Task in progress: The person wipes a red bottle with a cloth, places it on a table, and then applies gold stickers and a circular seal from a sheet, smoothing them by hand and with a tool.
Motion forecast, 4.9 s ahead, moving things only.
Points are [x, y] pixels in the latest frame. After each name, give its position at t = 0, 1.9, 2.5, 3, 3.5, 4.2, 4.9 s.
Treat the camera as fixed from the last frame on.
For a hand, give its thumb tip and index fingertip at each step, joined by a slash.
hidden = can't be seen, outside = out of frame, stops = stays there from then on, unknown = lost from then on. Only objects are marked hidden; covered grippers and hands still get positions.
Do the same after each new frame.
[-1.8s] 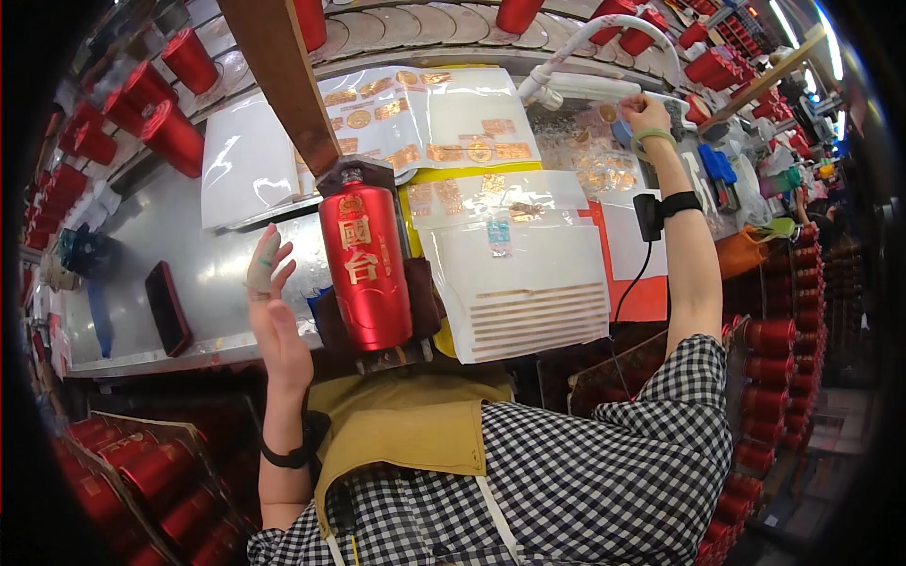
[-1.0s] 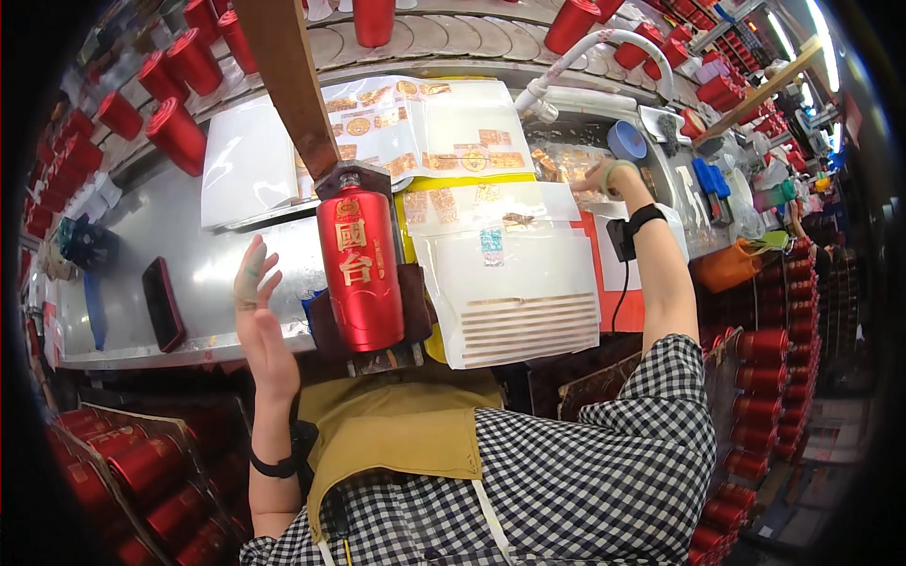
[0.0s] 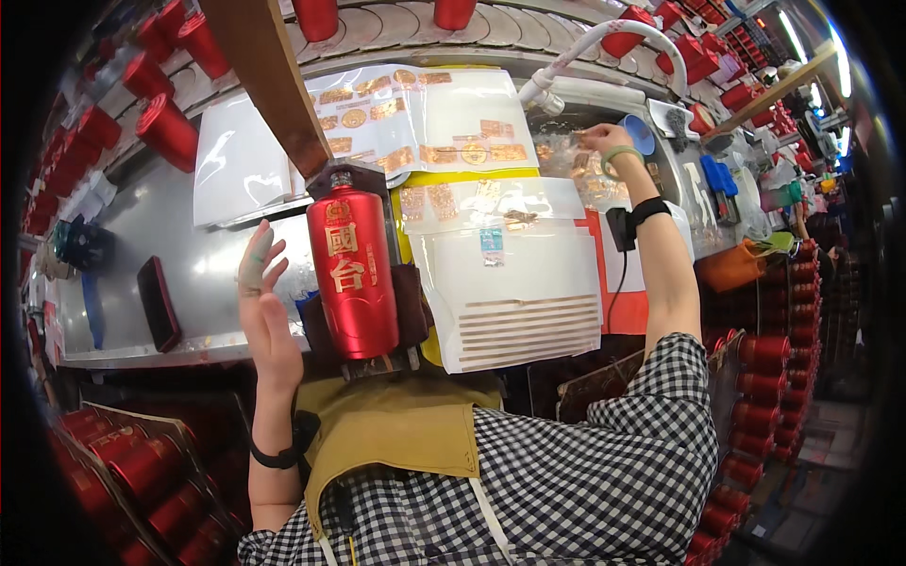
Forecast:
gold sticker strip with circular seal: [562, 146] [374, 351] [373, 302] [381, 298] stops
flat black scraper: hidden [463, 326] [445, 286] stops
left hand: [261, 295]/[264, 229] [339, 367]/[349, 312] [332, 304]/[324, 271] [339, 304]/[328, 274] [337, 302]/[330, 265] [340, 305]/[332, 267] [341, 306]/[328, 279]
right hand: [580, 145]/[582, 141] [416, 345]/[428, 338] [405, 297]/[416, 289] [414, 293]/[418, 287] stops

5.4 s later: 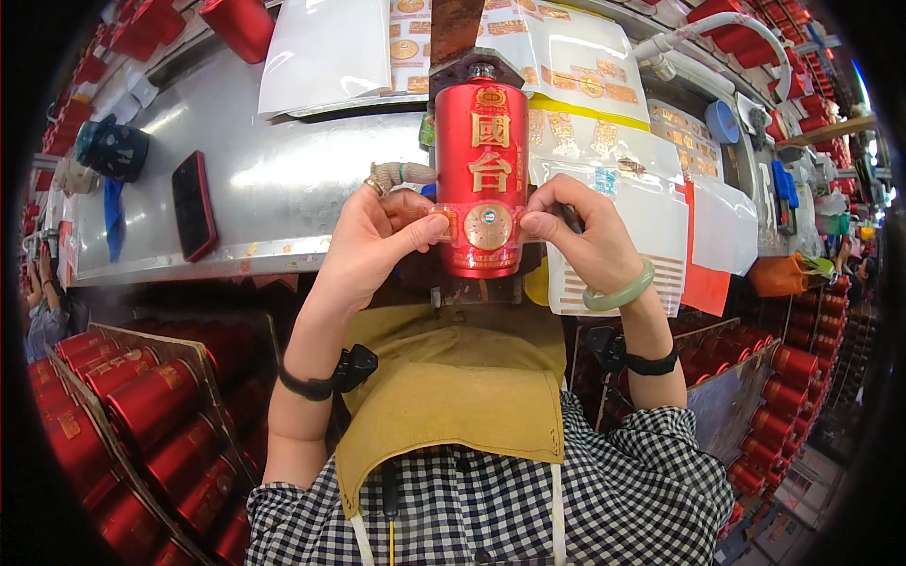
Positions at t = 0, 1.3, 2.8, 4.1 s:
right hand: [526, 221]/[528, 218] [518, 228]/[522, 182] [520, 231]/[525, 185] [509, 228]/[521, 184]

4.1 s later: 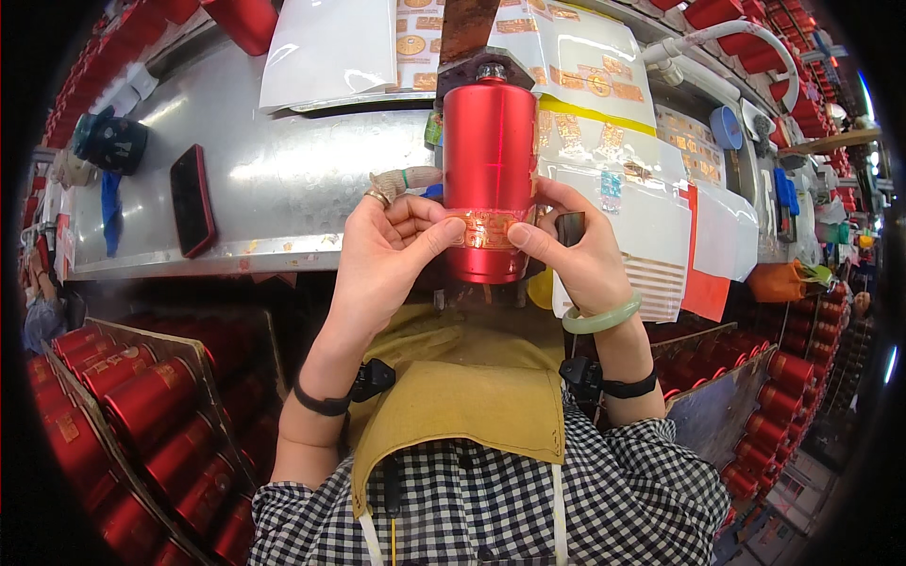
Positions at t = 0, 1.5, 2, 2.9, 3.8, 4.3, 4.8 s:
gold sticker strip with circular seal: [495, 229] [486, 226] [485, 226] [468, 220] stops
left hand: [453, 225]/[436, 179] [487, 277]/[445, 173] [486, 217]/[453, 152] [488, 223]/[452, 149] [483, 229]/[448, 144] [489, 227]/[448, 143] [497, 225]/[450, 146]
right hand: [509, 233]/[522, 187] [529, 239]/[536, 228] [532, 230]/[533, 224] [534, 221]/[527, 224] stops

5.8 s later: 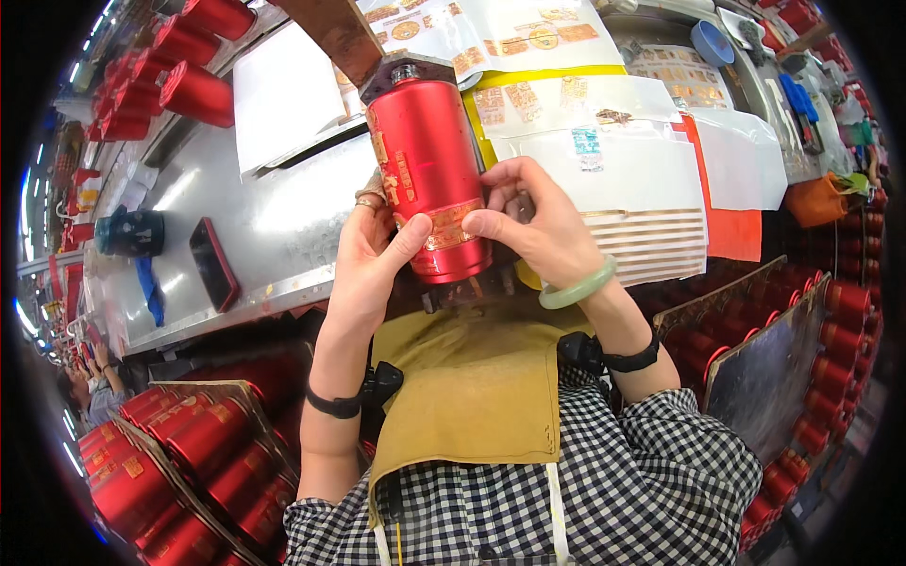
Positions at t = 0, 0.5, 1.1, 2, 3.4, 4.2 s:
gold sticker strip with circular seal: [436, 226] [438, 223] [424, 230] [451, 214] [450, 216] [432, 221]
flat black scraper: [521, 207] [525, 202] [515, 199] [532, 205] [535, 211] [551, 239]
left hand: [427, 216]/[404, 166] [430, 212]/[407, 163] [375, 188]/[392, 157] [434, 233]/[406, 166] [461, 275]/[425, 230] [458, 262]/[449, 238]
right hand: [473, 214]/[490, 184] [471, 205]/[481, 174] [522, 195]/[519, 171] [481, 225]/[493, 177] [488, 218]/[491, 177] [541, 182]/[505, 180]

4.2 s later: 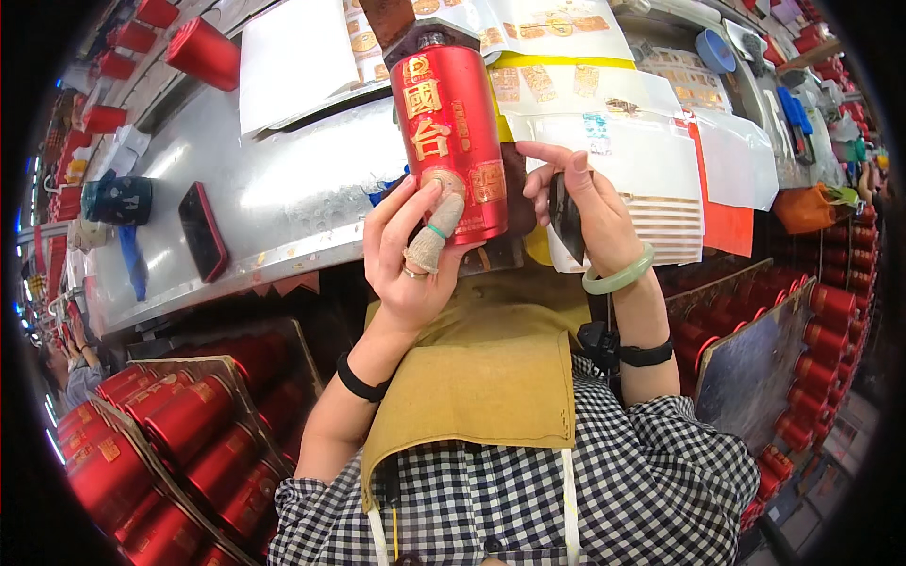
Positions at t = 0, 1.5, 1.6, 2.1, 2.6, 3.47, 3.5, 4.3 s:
gold sticker strip with circular seal: [447, 188] [451, 190] [451, 190] [444, 192] [478, 184] [446, 195] [447, 196] [456, 190]
flat black scraper: [565, 215] hidden [465, 243] [510, 174] [546, 169] [485, 194] [486, 202] [464, 185]
left hand: [469, 233]/[467, 204] [467, 233]/[399, 147] [475, 237]/[410, 150] [469, 227]/[399, 159] [472, 232]/[400, 147] [471, 228]/[398, 149] stops
right hand: [561, 158]/[520, 155] [492, 281]/[461, 282] [505, 239]/[492, 222] [512, 169]/[521, 141] [549, 156]/[551, 138] [508, 224]/[480, 222] [510, 235]/[481, 233] [518, 192]/[497, 182]

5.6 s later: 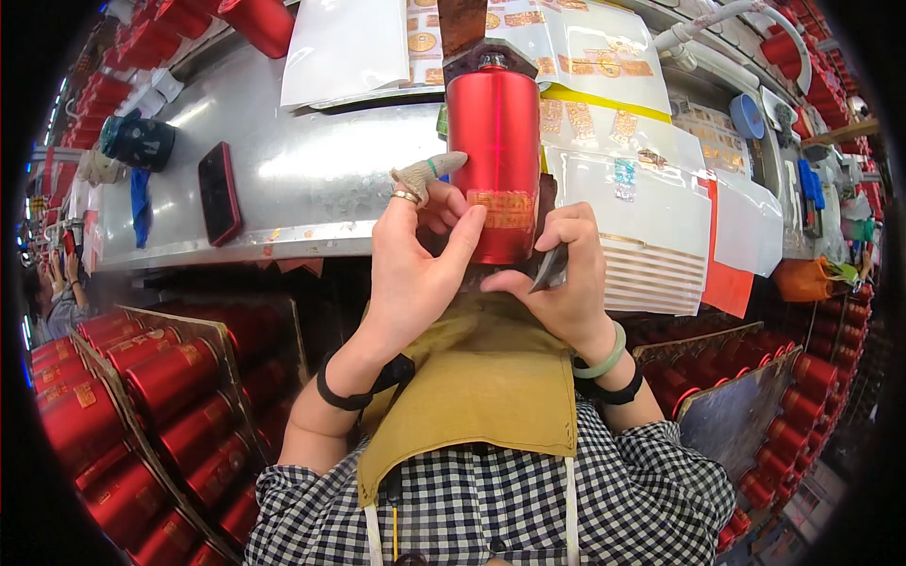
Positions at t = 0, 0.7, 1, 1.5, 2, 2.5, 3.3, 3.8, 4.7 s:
flat black scraper: [549, 266] [555, 218] [557, 214] [569, 210] [587, 215] [589, 201] [508, 222] [473, 188] [615, 163]
left hand: [479, 219]/[459, 200] [472, 202]/[448, 180] [471, 207]/[443, 158] [474, 195]/[444, 139] [492, 253]/[488, 199] [484, 242]/[473, 186] [484, 248]/[461, 190] [492, 250]/[426, 178] [482, 242]/[483, 216]
right hand: [496, 263]/[541, 238] [499, 211]/[536, 204] [497, 216]/[533, 202] [540, 202]/[546, 196] [605, 195]/[589, 174] [605, 191]/[603, 155] [511, 279]/[489, 252] [505, 199]/[485, 181] [618, 170]/[634, 145]

